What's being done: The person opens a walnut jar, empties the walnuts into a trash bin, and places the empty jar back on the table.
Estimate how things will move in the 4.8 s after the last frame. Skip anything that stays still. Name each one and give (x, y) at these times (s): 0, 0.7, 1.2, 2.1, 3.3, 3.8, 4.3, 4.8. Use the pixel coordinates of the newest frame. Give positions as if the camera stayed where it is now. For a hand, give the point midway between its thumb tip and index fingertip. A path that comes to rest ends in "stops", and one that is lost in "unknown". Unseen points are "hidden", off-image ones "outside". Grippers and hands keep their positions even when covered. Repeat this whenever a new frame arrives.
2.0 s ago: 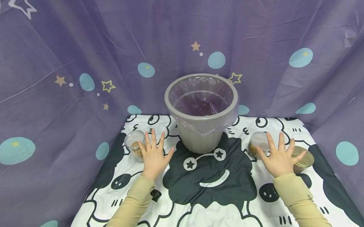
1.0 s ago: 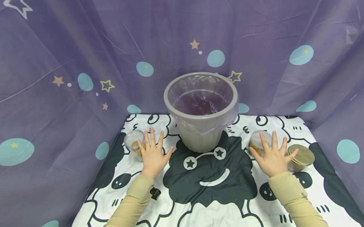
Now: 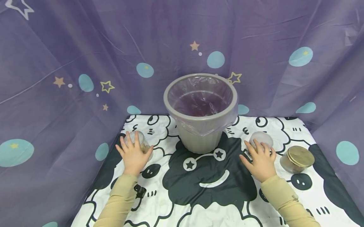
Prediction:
clear plastic jar: (138, 143) (138, 146) (138, 146) (138, 145) (156, 149) (172, 155) (184, 162) (190, 166)
clear plastic lid: (134, 138) (134, 140) (134, 140) (134, 140) (156, 144) (173, 152) (186, 160) (196, 165)
bunch of walnuts: (137, 149) (139, 150) (139, 150) (138, 149) (156, 153) (170, 157) (180, 164) (184, 168)
left hand: (140, 139) (128, 146) (130, 148) (135, 147) (153, 152) (167, 158) (177, 164) (183, 166)
right hand: (238, 148) (225, 158) (213, 165) (198, 166) (190, 158) (188, 157) (189, 161) (188, 166)

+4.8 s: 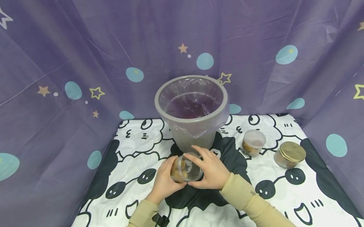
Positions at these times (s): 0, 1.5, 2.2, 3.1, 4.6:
clear plastic jar: (184, 169) (187, 172) (188, 175) (189, 170) (190, 170)
clear plastic lid: (191, 167) (196, 170) (196, 175) (199, 168) (199, 168)
bunch of walnuts: (179, 172) (184, 173) (186, 177) (187, 172) (188, 170)
left hand: (178, 169) (183, 170) (185, 173) (185, 169) (186, 169)
right hand: (182, 169) (187, 171) (187, 179) (190, 165) (186, 170)

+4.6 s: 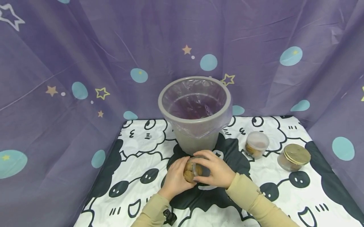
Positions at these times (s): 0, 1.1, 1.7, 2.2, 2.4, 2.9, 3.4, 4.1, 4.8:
clear plastic jar: (192, 170) (192, 170) (194, 169) (194, 168) (194, 168) (194, 167) (194, 169) (192, 164) (189, 163)
clear plastic lid: (201, 169) (202, 168) (203, 168) (204, 166) (205, 166) (204, 166) (204, 167) (210, 165) (219, 161)
right hand: (188, 171) (194, 169) (195, 173) (196, 162) (196, 164) (197, 167) (198, 171) (202, 167) (214, 162)

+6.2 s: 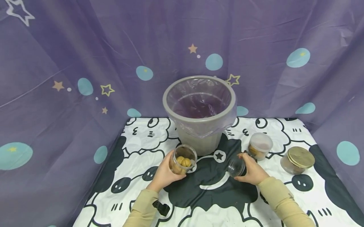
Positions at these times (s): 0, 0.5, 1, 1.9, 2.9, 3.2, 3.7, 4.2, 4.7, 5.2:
clear plastic jar: (183, 160) (183, 161) (183, 161) (183, 161) (182, 161) (182, 161) (182, 162) (180, 162) (177, 161) (176, 160)
clear plastic lid: (237, 166) (240, 170) (243, 172) stops
right hand: (232, 167) (235, 169) (237, 171) (238, 175) (238, 169) (239, 164) (239, 152) (236, 125) (219, 112) (210, 116)

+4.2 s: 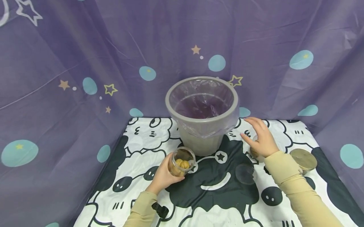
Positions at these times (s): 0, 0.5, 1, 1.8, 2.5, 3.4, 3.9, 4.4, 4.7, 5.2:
clear plastic jar: (181, 162) (179, 161) (177, 160) (170, 153) (158, 135) (154, 107) (160, 98) (163, 94) (165, 95) (167, 95)
bunch of walnuts: (181, 165) (179, 164) (177, 163) (170, 155) (158, 138) (151, 112) (156, 104) (158, 99) (162, 99) (165, 99)
left hand: (177, 165) (174, 164) (172, 163) (164, 155) (152, 138) (146, 110) (152, 101) (154, 96) (157, 95) (159, 95)
right hand: (238, 126) (222, 113) (213, 117) stops

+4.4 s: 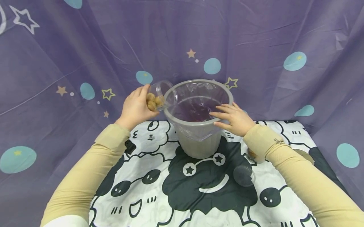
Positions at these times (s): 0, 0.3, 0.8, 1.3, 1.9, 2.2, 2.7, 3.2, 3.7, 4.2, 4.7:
bunch of walnuts: (154, 102) (158, 102) (161, 102) (162, 104) (169, 103) (171, 103) stops
left hand: (150, 99) (153, 99) (155, 98) (157, 98) (157, 97) (158, 96) (159, 96) (159, 96) (158, 95) (159, 95) (161, 92)

